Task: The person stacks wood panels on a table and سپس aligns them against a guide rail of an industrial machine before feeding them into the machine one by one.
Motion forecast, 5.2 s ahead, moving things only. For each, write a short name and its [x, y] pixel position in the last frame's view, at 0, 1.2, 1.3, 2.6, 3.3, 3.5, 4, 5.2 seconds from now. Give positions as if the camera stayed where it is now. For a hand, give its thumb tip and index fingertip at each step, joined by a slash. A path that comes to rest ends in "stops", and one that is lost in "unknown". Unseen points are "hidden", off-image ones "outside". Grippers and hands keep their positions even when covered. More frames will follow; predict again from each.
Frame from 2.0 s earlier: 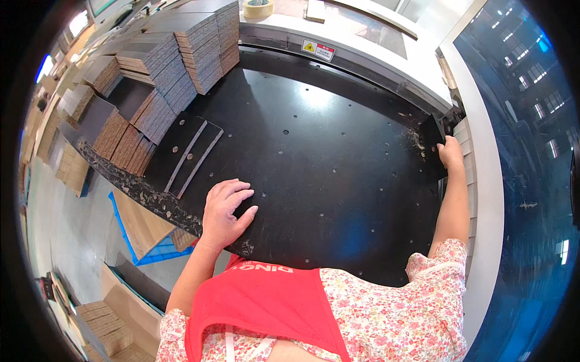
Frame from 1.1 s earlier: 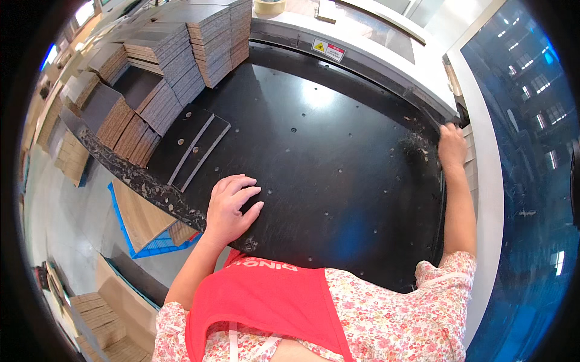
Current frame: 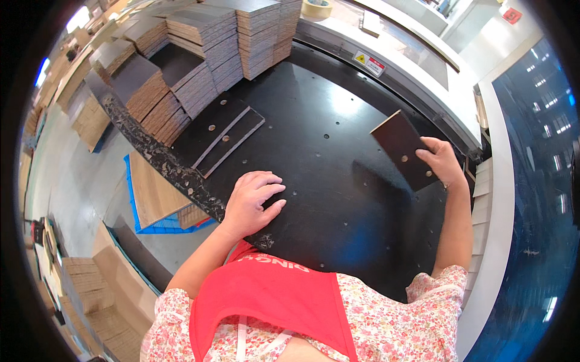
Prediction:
dark drilled wood panel: [405, 149] [205, 127] [205, 127] [205, 124] [220, 116] [214, 120] stops
left hand: [281, 202]/[281, 188] [207, 170]/[165, 155] [213, 173]/[164, 153] [207, 156]/[175, 147] [225, 151]/[183, 134] [221, 151]/[181, 134] [218, 150]/[179, 135] [216, 151]/[178, 136]
right hand: [418, 153]/[415, 144] [292, 136]/[292, 125] [285, 137]/[287, 121] [253, 110]/[257, 102] [276, 97]/[276, 91] [265, 100]/[262, 98] [267, 99]/[265, 95] [267, 97]/[265, 95]

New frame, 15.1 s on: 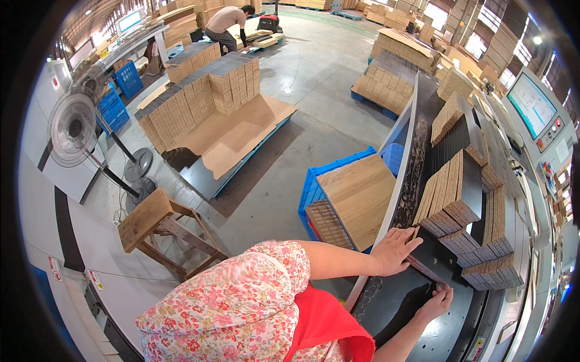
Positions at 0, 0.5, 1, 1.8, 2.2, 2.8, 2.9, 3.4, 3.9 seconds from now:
left hand: [406, 263]/[420, 238] [406, 262]/[419, 238] [406, 262]/[420, 238] [406, 262]/[420, 238] [406, 262]/[419, 238] [405, 261]/[419, 237] [406, 262]/[420, 238] [409, 263]/[424, 244] [400, 253]/[417, 240]
right hand: [446, 290]/[448, 283] [446, 290]/[448, 284] [446, 290]/[448, 284] [444, 291]/[448, 284] [445, 290]/[448, 284] [444, 289]/[447, 283] [445, 289]/[446, 283] [446, 292]/[447, 285] [449, 325]/[453, 321]

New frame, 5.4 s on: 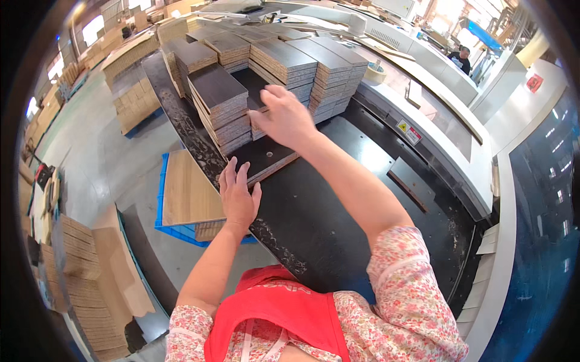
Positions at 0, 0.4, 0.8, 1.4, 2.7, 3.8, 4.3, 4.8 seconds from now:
plain dark wood panel: [217, 86] [217, 86] [232, 77] [420, 203] [462, 222] [470, 221] [471, 224] [472, 225]
left hand: [255, 186]/[248, 164] [261, 186]/[253, 164] [265, 185]/[258, 162] [255, 184]/[248, 162] [248, 183]/[243, 159] [241, 182]/[236, 160] [251, 187]/[244, 162] [252, 187]/[245, 164]
right hand: [252, 114]/[264, 98] [223, 116]/[244, 83] [252, 83]/[262, 81] [448, 219]/[423, 214] [445, 220]/[449, 222] [458, 211]/[460, 226] [458, 217]/[468, 232] [458, 217]/[466, 233]

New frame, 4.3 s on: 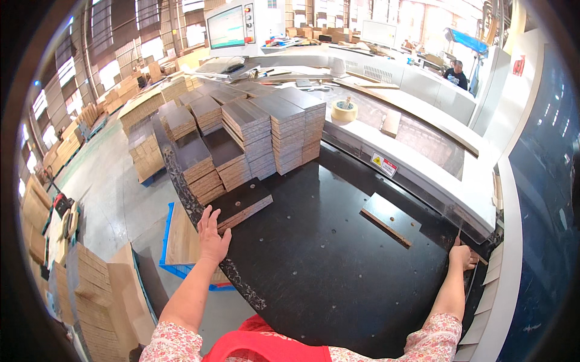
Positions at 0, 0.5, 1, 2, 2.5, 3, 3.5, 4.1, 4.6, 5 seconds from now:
dark drilled wood panel: [391, 219] [391, 219] [391, 219] [394, 224] [415, 238] [430, 234] [431, 227] [421, 206] [409, 198] [412, 194]
right hand: [458, 238]/[472, 252] [458, 238]/[471, 253] [459, 238]/[471, 252] [390, 228]/[405, 207] [426, 242]/[439, 219] [442, 243]/[444, 233] [443, 232]/[447, 222] [417, 218]/[419, 215] [399, 214]/[400, 217] [403, 213]/[403, 216]

